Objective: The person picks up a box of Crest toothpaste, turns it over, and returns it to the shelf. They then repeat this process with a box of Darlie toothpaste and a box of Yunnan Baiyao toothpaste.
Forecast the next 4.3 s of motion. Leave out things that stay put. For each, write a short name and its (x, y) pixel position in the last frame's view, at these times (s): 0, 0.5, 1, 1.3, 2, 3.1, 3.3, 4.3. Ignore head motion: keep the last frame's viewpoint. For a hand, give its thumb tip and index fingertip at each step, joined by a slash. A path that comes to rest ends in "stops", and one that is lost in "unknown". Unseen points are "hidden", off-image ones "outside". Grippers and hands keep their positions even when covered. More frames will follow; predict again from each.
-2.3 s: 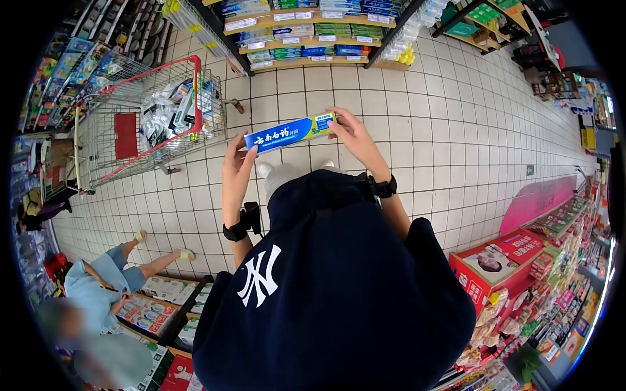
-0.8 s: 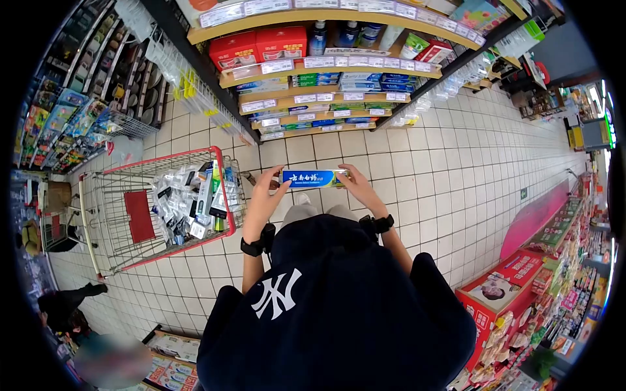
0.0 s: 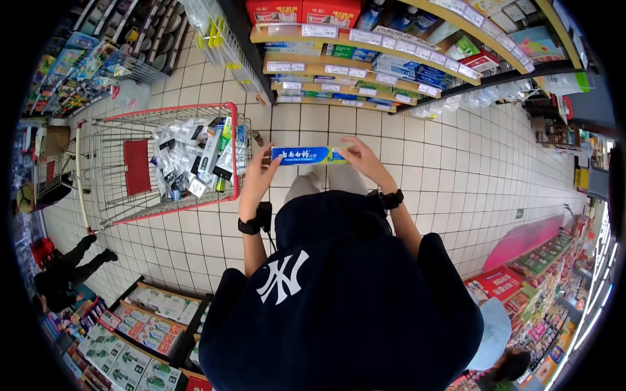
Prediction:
blue Yunnan Baiyao toothpaste box: (310, 155) (323, 142) (324, 126) (322, 119) (322, 104) (322, 88) (322, 88) (322, 98)
left hand: (280, 157)/(274, 142) (299, 139)/(294, 126) (308, 125)/(305, 118) (308, 119)/(306, 112) (313, 105)/(311, 96) (307, 86)/(304, 80) (305, 86)/(303, 80) (309, 97)/(309, 94)
right hand: (339, 150)/(341, 138) (348, 139)/(347, 134) (340, 125)/(341, 123) (335, 119)/(336, 115) (336, 108)/(336, 101) (329, 93)/(334, 88) (329, 92)/(333, 89) (336, 99)/(336, 97)

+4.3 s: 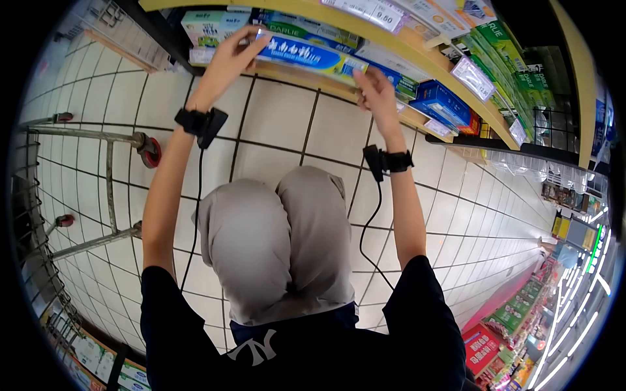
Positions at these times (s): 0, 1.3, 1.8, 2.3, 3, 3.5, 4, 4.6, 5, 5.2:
blue Yunnan Baiyao toothpaste box: (311, 56) (297, 58) (286, 74) (308, 54) (357, 47) (257, 9) (526, 22) hidden hidden hidden
left hand: (267, 39)/(269, 33) (241, 44)/(246, 31) (238, 66)/(239, 40) (245, 58)/(241, 22) (197, 29)/outside (113, 56)/outside unknown
right hand: (358, 68)/(357, 67) (363, 69)/(362, 53) (345, 88)/(352, 67) (368, 84)/(378, 54) (430, 110)/(476, 56) (381, 58)/outside unknown

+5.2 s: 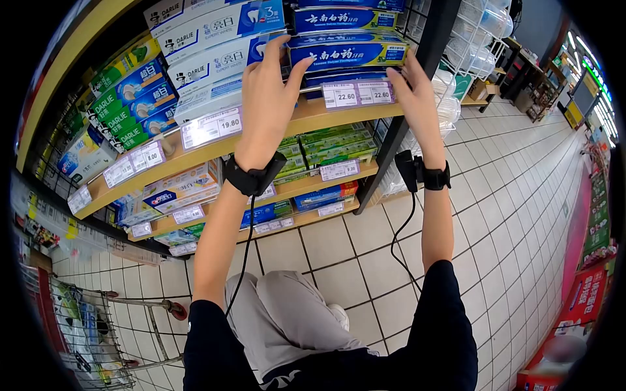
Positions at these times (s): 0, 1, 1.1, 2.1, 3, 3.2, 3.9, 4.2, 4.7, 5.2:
left hand: (312, 57)/(291, 37) (311, 70)/(299, 47) (313, 71)/(301, 49) (310, 68)/(296, 49) (141, 266)/(135, 248) (119, 296)/(120, 287) unknown
right hand: (390, 69)/(399, 46) (359, 80)/(391, 57) (360, 78)/(392, 54) (353, 21)/(377, 46) (381, 0)/(385, 13) (398, 5)/(398, 18) (394, 28)/(406, 37) (355, 67)/(360, 71) (171, 174)/(184, 175) (106, 261)/(119, 270)

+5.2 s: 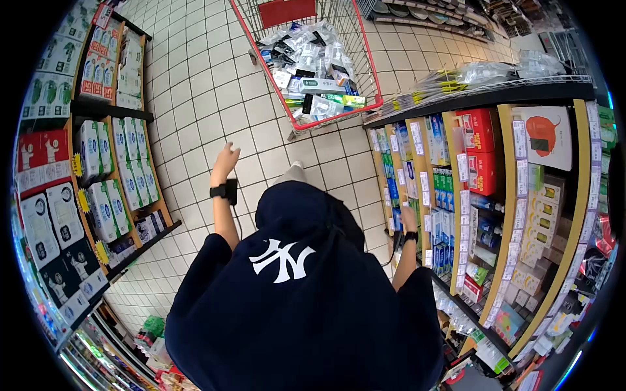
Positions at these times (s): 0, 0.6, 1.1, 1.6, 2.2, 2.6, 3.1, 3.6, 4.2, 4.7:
green Darlie toothpaste box: (345, 100) (345, 100) (345, 100) (340, 99) (340, 100) (341, 101) (339, 104) (347, 91) (367, 81) (320, 125)
left hand: (239, 148)/(231, 142) (286, 119)/(288, 112) (291, 90)/(293, 80) (303, 97)/(296, 93) (301, 98)/(297, 98) (298, 98)/(294, 100) (299, 98)/(294, 100) (299, 99)/(293, 100) (306, 71)/(308, 57) (271, 111)/(284, 78)
right hand: (400, 203)/(398, 208) (365, 141)/(366, 136) (366, 94)/(366, 88) (356, 101)/(358, 92) (356, 99)/(357, 90) (353, 101)/(357, 88) (356, 99)/(357, 96) (351, 86)/(358, 83) (413, 81)/(407, 79) (371, 134)/(364, 128)

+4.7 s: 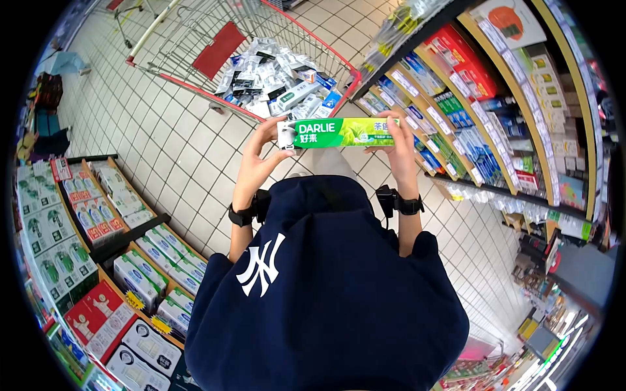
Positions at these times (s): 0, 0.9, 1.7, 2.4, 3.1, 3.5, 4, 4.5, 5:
green Darlie toothpaste box: (338, 133) (378, 190) (438, 247) (450, 268) (454, 246) (460, 221) (453, 192) (447, 172) (438, 172)
left hand: (295, 151)/(285, 115) (333, 185)/(329, 154) (411, 246)/(418, 218) (433, 262)/(435, 246) (441, 232)/(440, 219) (448, 209)/(451, 195) (444, 179)/(449, 169) (438, 162)/(442, 154) (432, 166)/(432, 154)
right hand: (392, 116)/(380, 114) (399, 207)/(409, 192) (443, 261)/(456, 243) (454, 278)/(462, 265) (458, 260)/(464, 249) (463, 235)/(469, 225) (456, 205)/(460, 200) (451, 187)/(455, 180) (441, 181)/(446, 176)

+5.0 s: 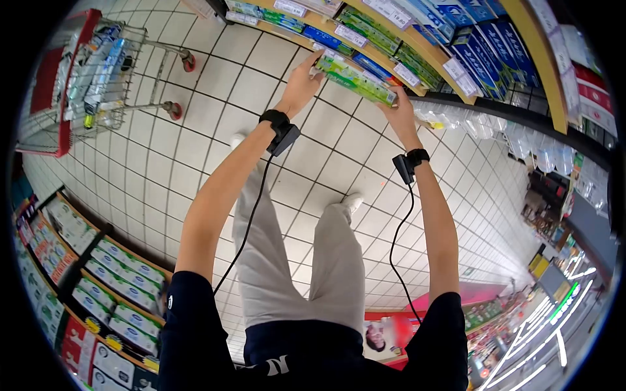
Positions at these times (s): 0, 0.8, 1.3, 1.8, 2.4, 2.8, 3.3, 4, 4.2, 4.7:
green Darlie toothpaste box: (356, 79) (390, 32) (389, 24) (374, 24) (367, 23) hidden hidden hidden hidden hidden
left hand: (332, 67)/(328, 41) (315, 75)/(318, 58) (274, 104)/(278, 92) (211, 157)/(213, 147) (106, 235)/(105, 222) (50, 259)/(50, 248) (38, 235)/(39, 224) (25, 211)/(28, 202) unknown
right hand: (379, 100)/(390, 88) (396, 42)/(410, 31) (400, 32)/(410, 31) (385, 40)/(395, 19) (358, 81)/(353, 76) (231, 20)/(228, 17) (54, 70)/(64, 53) unknown

